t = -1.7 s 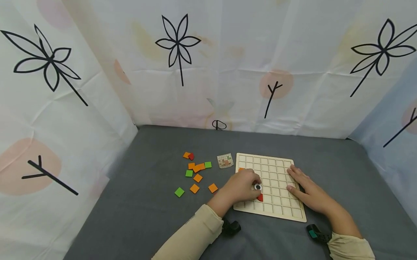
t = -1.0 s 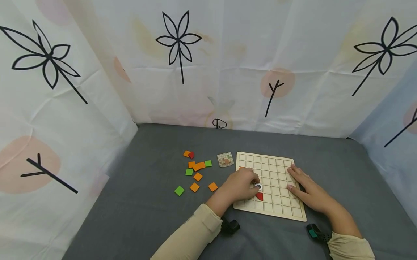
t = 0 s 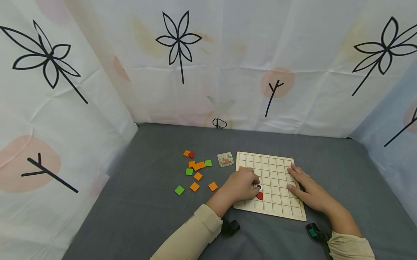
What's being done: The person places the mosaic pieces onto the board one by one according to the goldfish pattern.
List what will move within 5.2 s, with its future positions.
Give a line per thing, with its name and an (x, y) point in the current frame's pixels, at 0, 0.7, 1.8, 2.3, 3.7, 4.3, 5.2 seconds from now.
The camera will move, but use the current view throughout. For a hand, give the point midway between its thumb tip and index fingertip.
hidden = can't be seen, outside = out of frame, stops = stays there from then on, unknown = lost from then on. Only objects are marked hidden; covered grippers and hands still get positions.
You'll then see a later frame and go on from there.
orange square tile: (197, 167) (197, 167) (196, 166) (202, 164) (259, 179) stops
left hand: (260, 188) (241, 175) (196, 168) (203, 167) (260, 180) stops

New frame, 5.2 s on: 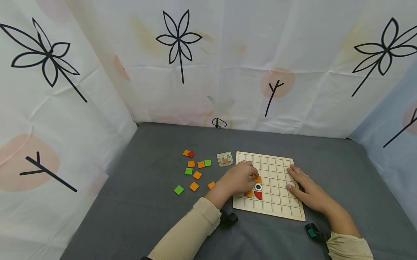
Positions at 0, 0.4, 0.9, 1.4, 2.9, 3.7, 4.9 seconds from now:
red quarter-circle tile: (191, 155) (191, 155) (191, 155) (190, 154) (184, 155) (182, 156) (230, 156)
left hand: (257, 180) (235, 168) (198, 153) (189, 155) (187, 159) (186, 160) (233, 158)

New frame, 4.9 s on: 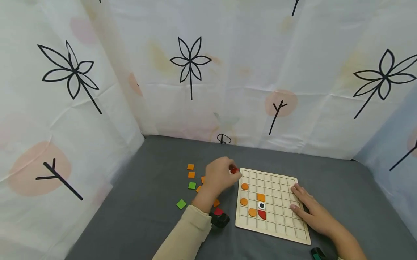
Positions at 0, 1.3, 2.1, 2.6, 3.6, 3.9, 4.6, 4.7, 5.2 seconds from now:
red quarter-circle tile: (233, 170) (261, 189) stops
left hand: (237, 172) (259, 193) (262, 195) (244, 182) (187, 166) (188, 167) stops

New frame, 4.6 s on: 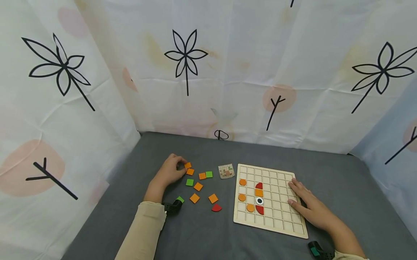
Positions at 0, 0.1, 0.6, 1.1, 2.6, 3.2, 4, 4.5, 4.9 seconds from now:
orange square tile: (188, 165) (188, 165) (186, 166) (201, 160) (268, 195) stops
left hand: (186, 167) (186, 168) (184, 168) (199, 163) (267, 197) (267, 197) (236, 177) (194, 171) (190, 172)

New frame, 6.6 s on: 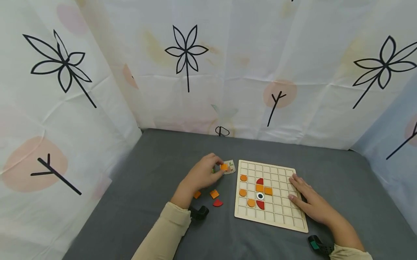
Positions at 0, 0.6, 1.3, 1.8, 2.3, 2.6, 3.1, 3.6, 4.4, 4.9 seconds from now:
orange square tile: (224, 167) (271, 196) stops
orange square tile: (203, 172) (203, 172) (203, 172) (203, 172) (203, 172) (203, 172) (203, 171) (203, 172) (253, 187) (269, 207)
left hand: (224, 170) (270, 197) (268, 199) (269, 199) (263, 195) (235, 179) (204, 170) (202, 173) (252, 190) (269, 208)

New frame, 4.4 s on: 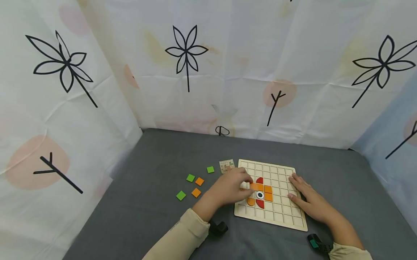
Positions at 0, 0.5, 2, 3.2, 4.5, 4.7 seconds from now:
orange square tile: (253, 186) (269, 206) stops
orange square tile: (199, 181) (199, 181) (199, 181) (200, 182) (260, 186) (271, 189)
left hand: (253, 189) (269, 207) (267, 200) (200, 184) (262, 187) (272, 190)

